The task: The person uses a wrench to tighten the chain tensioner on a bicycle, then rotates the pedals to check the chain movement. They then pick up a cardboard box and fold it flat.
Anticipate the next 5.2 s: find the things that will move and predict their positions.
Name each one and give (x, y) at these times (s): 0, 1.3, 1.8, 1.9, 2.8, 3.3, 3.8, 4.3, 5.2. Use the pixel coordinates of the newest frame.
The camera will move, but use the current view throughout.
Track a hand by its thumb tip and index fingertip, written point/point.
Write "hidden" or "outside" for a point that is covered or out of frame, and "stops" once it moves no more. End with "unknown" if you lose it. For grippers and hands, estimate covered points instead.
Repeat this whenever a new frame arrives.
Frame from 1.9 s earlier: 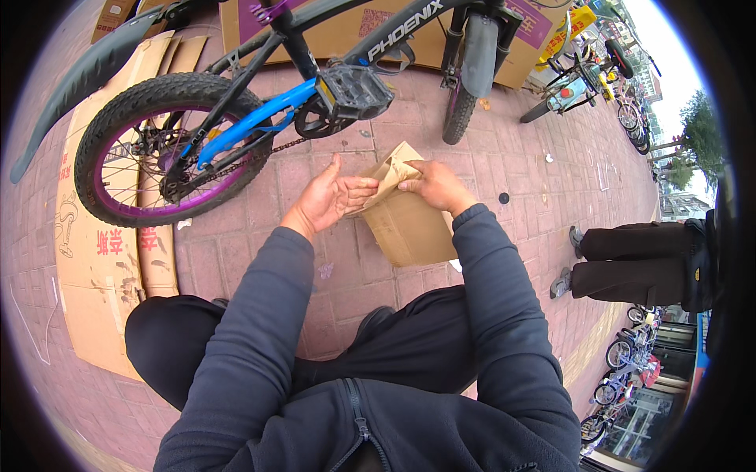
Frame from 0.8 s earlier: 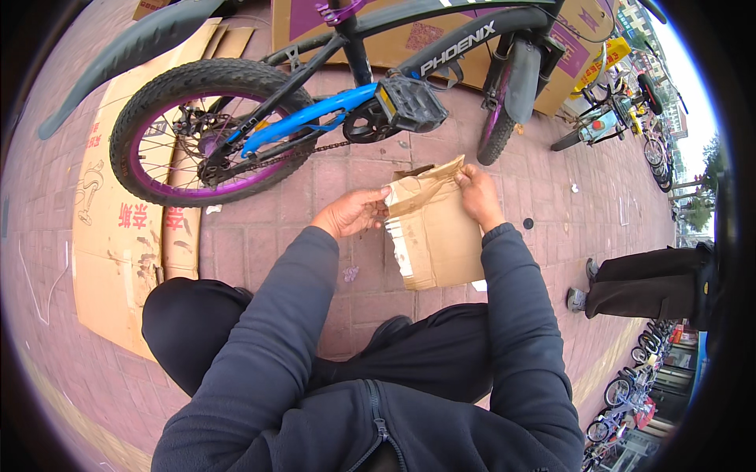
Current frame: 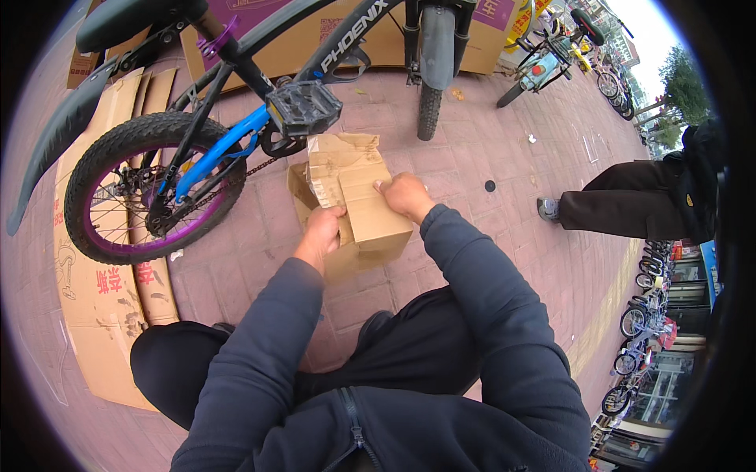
small brown cardboard box: (354, 206) (368, 233) (374, 228) (374, 228) (373, 230) (371, 218) (364, 193) (373, 205) (382, 223)
left hand: (345, 205)/(352, 199) (344, 199)/(353, 205) (363, 225)/(351, 225) (362, 225)/(351, 223) (358, 210)/(357, 192) (352, 200)/(346, 195) (344, 189)/(343, 194) (357, 203)/(359, 203) (350, 221)/(351, 214)
right hand: (370, 193)/(387, 195) (367, 219)/(375, 208) (379, 206)/(380, 203) (378, 204)/(379, 202) (365, 205)/(367, 200) (374, 194)/(382, 189) (375, 170)/(391, 167) (365, 180)/(388, 179) (367, 198)/(382, 198)

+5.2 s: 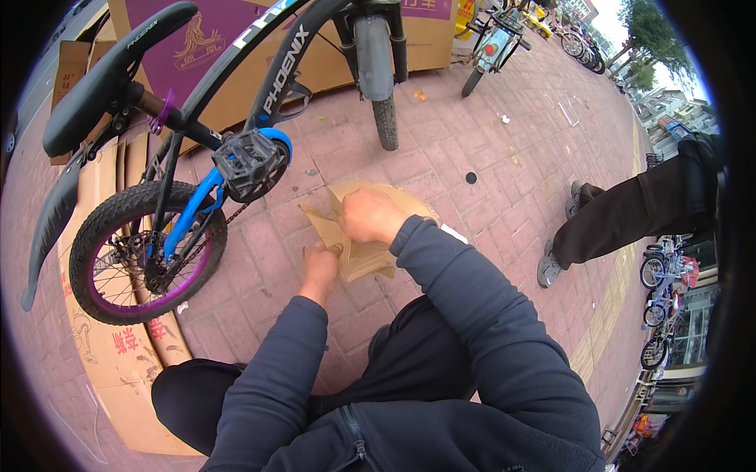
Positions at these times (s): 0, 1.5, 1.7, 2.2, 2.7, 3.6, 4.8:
small brown cardboard box: (364, 242) (359, 243) (344, 250) (342, 262) (334, 251) (343, 200) (346, 221)
left hand: (335, 246)/(335, 239) (321, 223)/(319, 226) (323, 212)/(308, 207) (308, 215)/(285, 220) (287, 232)/(288, 236) (305, 243)/(309, 241) (313, 228)/(334, 242)
right hand: (340, 222)/(356, 218) (344, 192)/(348, 202) (343, 232)/(345, 220) (330, 252)/(332, 238) (332, 239)/(339, 224) (385, 199)/(391, 194) (354, 218)/(369, 211)

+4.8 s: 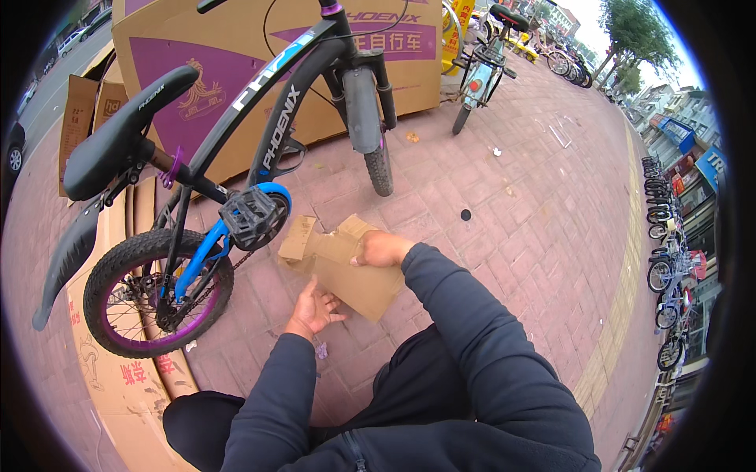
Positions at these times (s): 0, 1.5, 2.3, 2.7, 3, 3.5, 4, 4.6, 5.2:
small brown cardboard box: (345, 265) (345, 256) (331, 280) (325, 282) (330, 270) (366, 292) (356, 266) (351, 266) (340, 274)
left hand: (315, 273)/(336, 285) (334, 292)/(340, 287) (299, 294)/(320, 298) (298, 295)/(311, 298) (297, 287)/(315, 294) (353, 260)/(353, 248) (313, 262)/(307, 269) (330, 272)/(323, 274) (322, 272)/(322, 267)
right hand: (352, 263)/(367, 255) (359, 299)/(356, 280) (365, 293)/(354, 282) (359, 297)/(348, 280) (347, 289)/(351, 273) (345, 299)/(338, 282) (351, 234)/(368, 226) (355, 211)/(371, 215) (355, 236)/(362, 237)

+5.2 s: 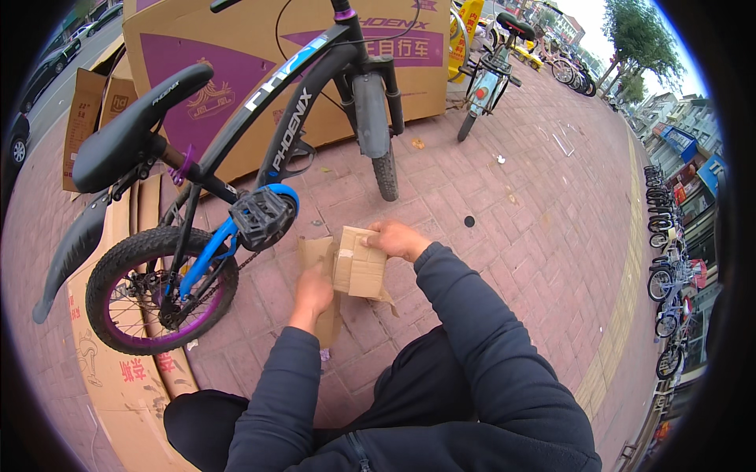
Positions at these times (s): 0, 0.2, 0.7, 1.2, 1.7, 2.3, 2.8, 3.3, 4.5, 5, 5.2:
small brown cardboard box: (345, 277) (352, 287) (362, 265) (374, 291) (367, 297) (383, 292) (385, 285) (375, 270) (360, 279) (355, 275) (367, 269)
left hand: (327, 275)/(327, 270) (324, 271)/(329, 267) (335, 284)/(339, 281) (332, 281)/(330, 269) (322, 265)/(309, 264) (336, 283)/(326, 277) (341, 293)/(331, 275) (337, 290)/(293, 291) (353, 275)/(338, 265) (337, 275)/(343, 278) (328, 275)/(323, 279)
right hand: (361, 240)/(368, 241) (351, 278)/(365, 277) (341, 298)/(343, 296) (355, 276)/(360, 263) (338, 264)/(359, 254) (342, 271)/(347, 254) (347, 259)/(356, 244) (357, 229)/(372, 223) (352, 225)/(363, 224) (357, 232)/(366, 228) (360, 234)/(373, 231)

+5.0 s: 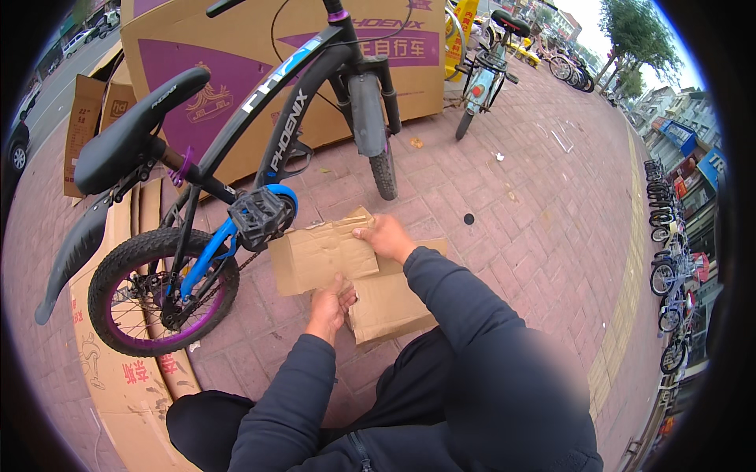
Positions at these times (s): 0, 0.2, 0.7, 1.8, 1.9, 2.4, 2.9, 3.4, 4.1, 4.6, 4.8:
small brown cardboard box: (354, 274) (366, 268) (368, 293) (362, 283) (363, 281) (357, 268) (354, 267) (346, 271) (337, 274) stops
left hand: (337, 274)/(343, 277) (328, 274)/(323, 279) (319, 271)/(330, 263) (318, 265)/(318, 250) (321, 266)/(325, 255) (293, 252)/(310, 268) (315, 257)/(326, 251) (310, 266)/(311, 256) (312, 267)/(312, 260) (318, 268)/(317, 263) (320, 268)/(321, 265)
right hand: (356, 230)/(365, 227) (359, 233)/(372, 230) (340, 249)/(335, 244) (352, 233)/(358, 229) (354, 232)/(359, 228) (356, 221)/(358, 216) (360, 221)/(359, 213) (394, 192)/(363, 197) (327, 262)/(314, 236) (351, 258)/(347, 241) (350, 280)/(350, 271)

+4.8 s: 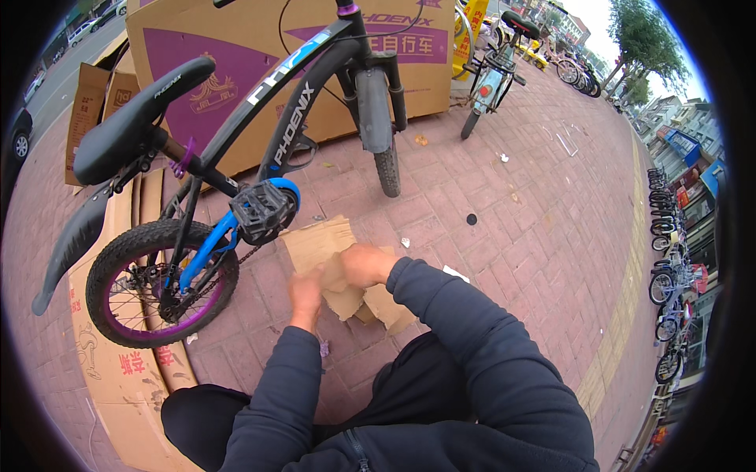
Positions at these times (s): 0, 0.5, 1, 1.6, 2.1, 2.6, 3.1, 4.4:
small brown cardboard box: (340, 271) (341, 271) (339, 272) (330, 266) (334, 259) (328, 277) (325, 270) (336, 273)
right hand: (350, 277)/(351, 267) (343, 288)/(352, 247) (349, 273)/(356, 262) (350, 310)/(337, 246) (339, 274)/(335, 259) (340, 273)/(342, 268) (340, 276)/(338, 271) (361, 258)/(357, 257)

